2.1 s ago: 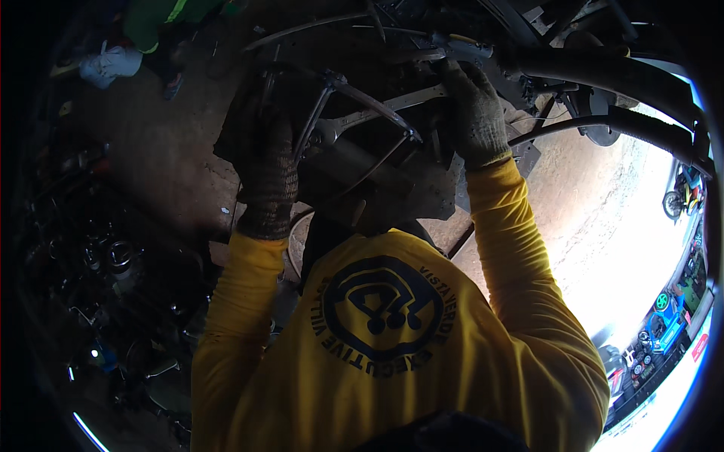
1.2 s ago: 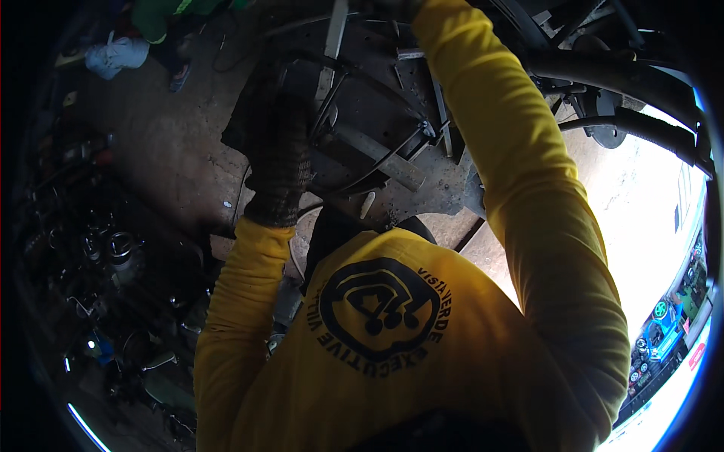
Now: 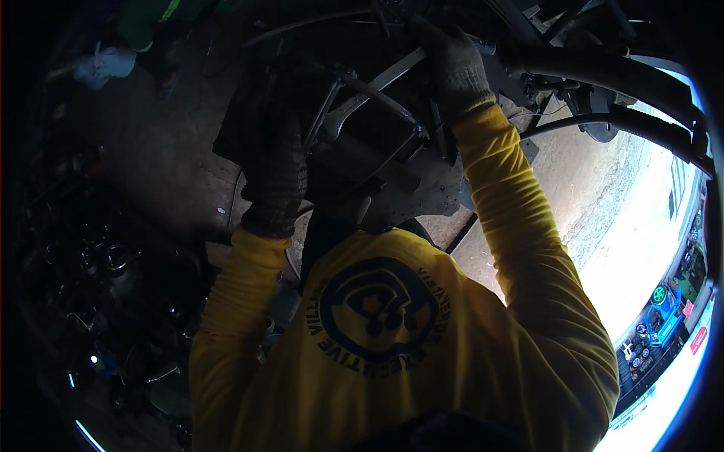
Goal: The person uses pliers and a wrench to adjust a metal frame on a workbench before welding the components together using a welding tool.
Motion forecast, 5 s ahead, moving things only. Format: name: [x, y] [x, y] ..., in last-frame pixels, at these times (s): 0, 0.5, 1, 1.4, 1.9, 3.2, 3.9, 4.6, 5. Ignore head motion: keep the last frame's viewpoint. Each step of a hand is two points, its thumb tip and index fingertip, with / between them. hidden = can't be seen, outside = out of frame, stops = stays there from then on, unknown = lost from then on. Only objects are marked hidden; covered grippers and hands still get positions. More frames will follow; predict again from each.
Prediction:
large steel wrench: [374, 86] [317, 34] [387, 87] [369, 77] [331, 33] [365, 71] [397, 59] [386, 82] [301, 55]
left hand: [291, 105]/[271, 91] [296, 109]/[272, 86] [290, 102]/[268, 80] [293, 104]/[272, 85] [296, 105]/[274, 84] [296, 108]/[275, 86] [297, 108]/[281, 85] [292, 104]/[273, 82] [314, 109]/[293, 82]
right hand: [412, 45]/[405, 15] outside [452, 46]/[444, 35] [406, 14]/[401, 1] outside [390, 8]/[391, 2] [450, 5]/outside [446, 29]/[435, 20] outside

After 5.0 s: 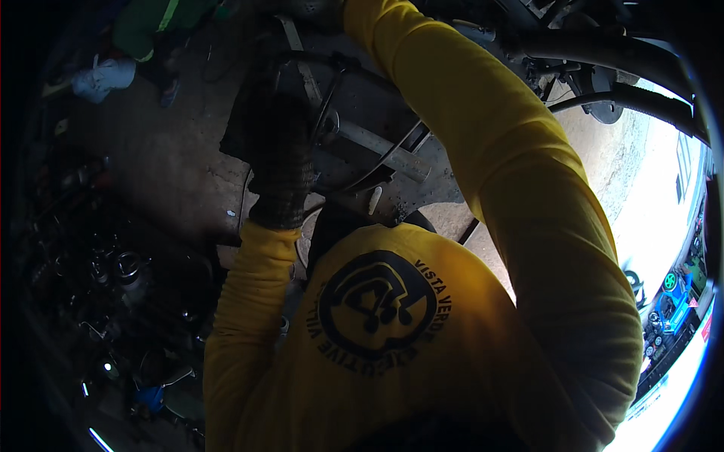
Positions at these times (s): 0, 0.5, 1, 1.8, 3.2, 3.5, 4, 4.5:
large steel wrench: [300, 56] [387, 68] [390, 77] [332, 37] [334, 38] [393, 69] [386, 76] [316, 42]
left hand: [317, 107]/[294, 81] [298, 106]/[272, 88] [298, 104]/[279, 81] [298, 106]/[281, 84] [300, 100]/[286, 83] [298, 105]/[278, 83] [299, 106]/[279, 79] [296, 104]/[284, 87]
right hand: [283, 0]/outside [446, 2]/outside [455, 29]/[441, 20] outside outside [447, 11]/outside [441, 26]/[426, 17] outside

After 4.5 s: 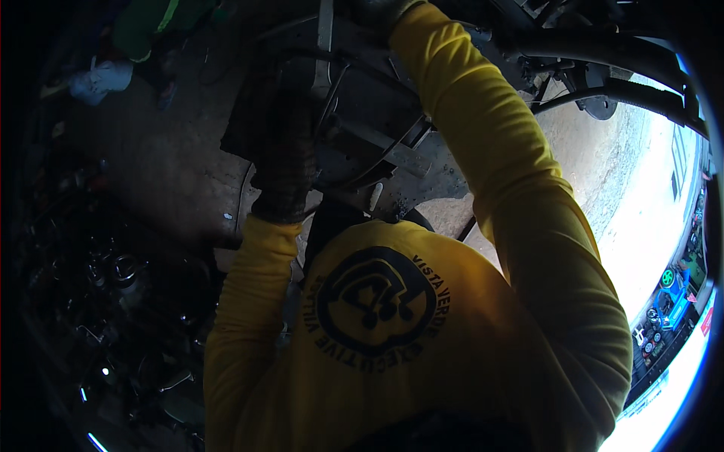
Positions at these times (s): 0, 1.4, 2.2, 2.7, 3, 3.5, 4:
large steel wrench: [325, 36] [330, 37] [391, 64] [378, 61] [322, 38] [445, 12] [427, 19]
right hand: outside outside [454, 15]/[431, 9] [395, 28]/[397, 12] outside [478, 20]/[498, 8] [492, 43]/[476, 39]

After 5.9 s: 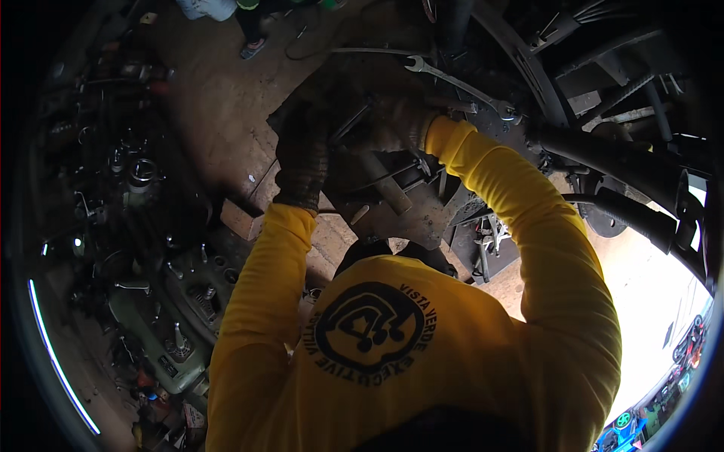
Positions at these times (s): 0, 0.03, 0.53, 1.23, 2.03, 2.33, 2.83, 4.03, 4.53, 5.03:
right hand: [351, 155]/[348, 116] [351, 156]/[348, 116] [354, 148]/[347, 117] [345, 149]/[347, 126] [349, 145]/[343, 120] [351, 147]/[346, 120] [352, 148]/[348, 119] [356, 148]/[358, 128] [389, 144]/[383, 124] [395, 137]/[385, 115]

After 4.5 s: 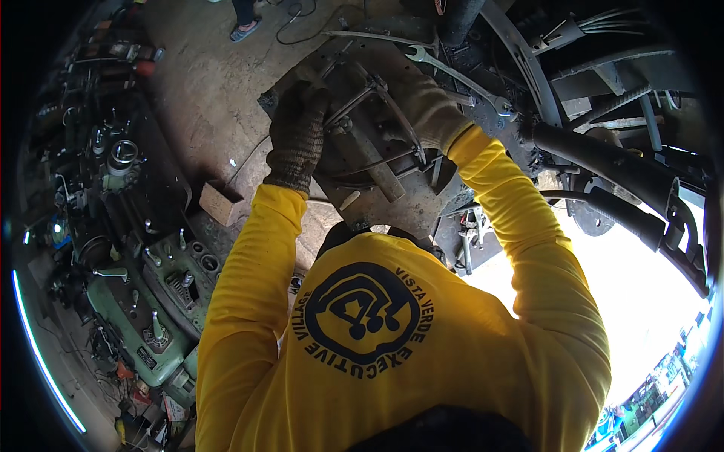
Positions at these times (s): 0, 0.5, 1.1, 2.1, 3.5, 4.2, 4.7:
round steel nut: [343, 124] [343, 124] hidden hidden [392, 114] stops
left hand: [327, 91]/[318, 87] [332, 92]/[315, 88] [338, 181]/[336, 163] [339, 142]/[337, 146] [304, 178]/[311, 161] [314, 153]/[312, 131] [314, 162]/[312, 132]

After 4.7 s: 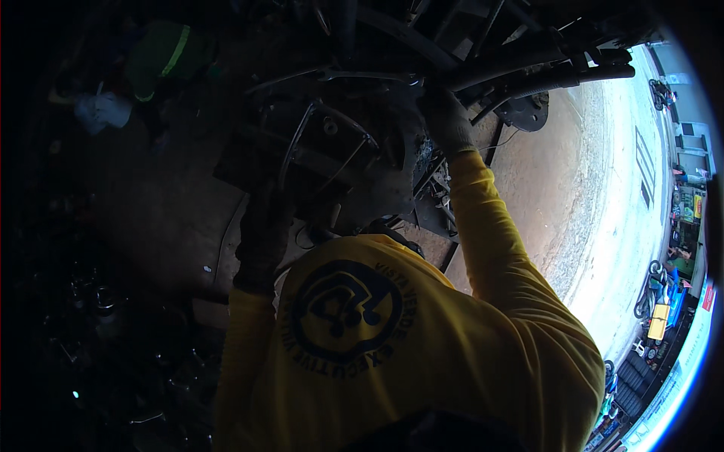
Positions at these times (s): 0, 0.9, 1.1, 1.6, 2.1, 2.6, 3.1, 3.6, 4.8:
thin metal rod: hidden hidden hidden [447, 59] [386, 105] [396, 164] [401, 189] [400, 100] [340, 95]
left hand: [287, 201]/[273, 180] [280, 224]/[267, 201] [283, 215]/[272, 194] [277, 202]/[271, 187] [274, 214]/[267, 193] [283, 168]/[275, 145] [290, 159]/[283, 146] [288, 164]/[280, 154] [286, 174]/[276, 157]
right hand: [420, 100]/[427, 83] [410, 92]/[409, 75] [434, 74]/[425, 60] [479, 42]/[477, 20] [447, 52]/[437, 42] [468, 117]/[445, 113] [473, 162]/[453, 154] [433, 85]/[451, 62] [359, 42]/[352, 46]

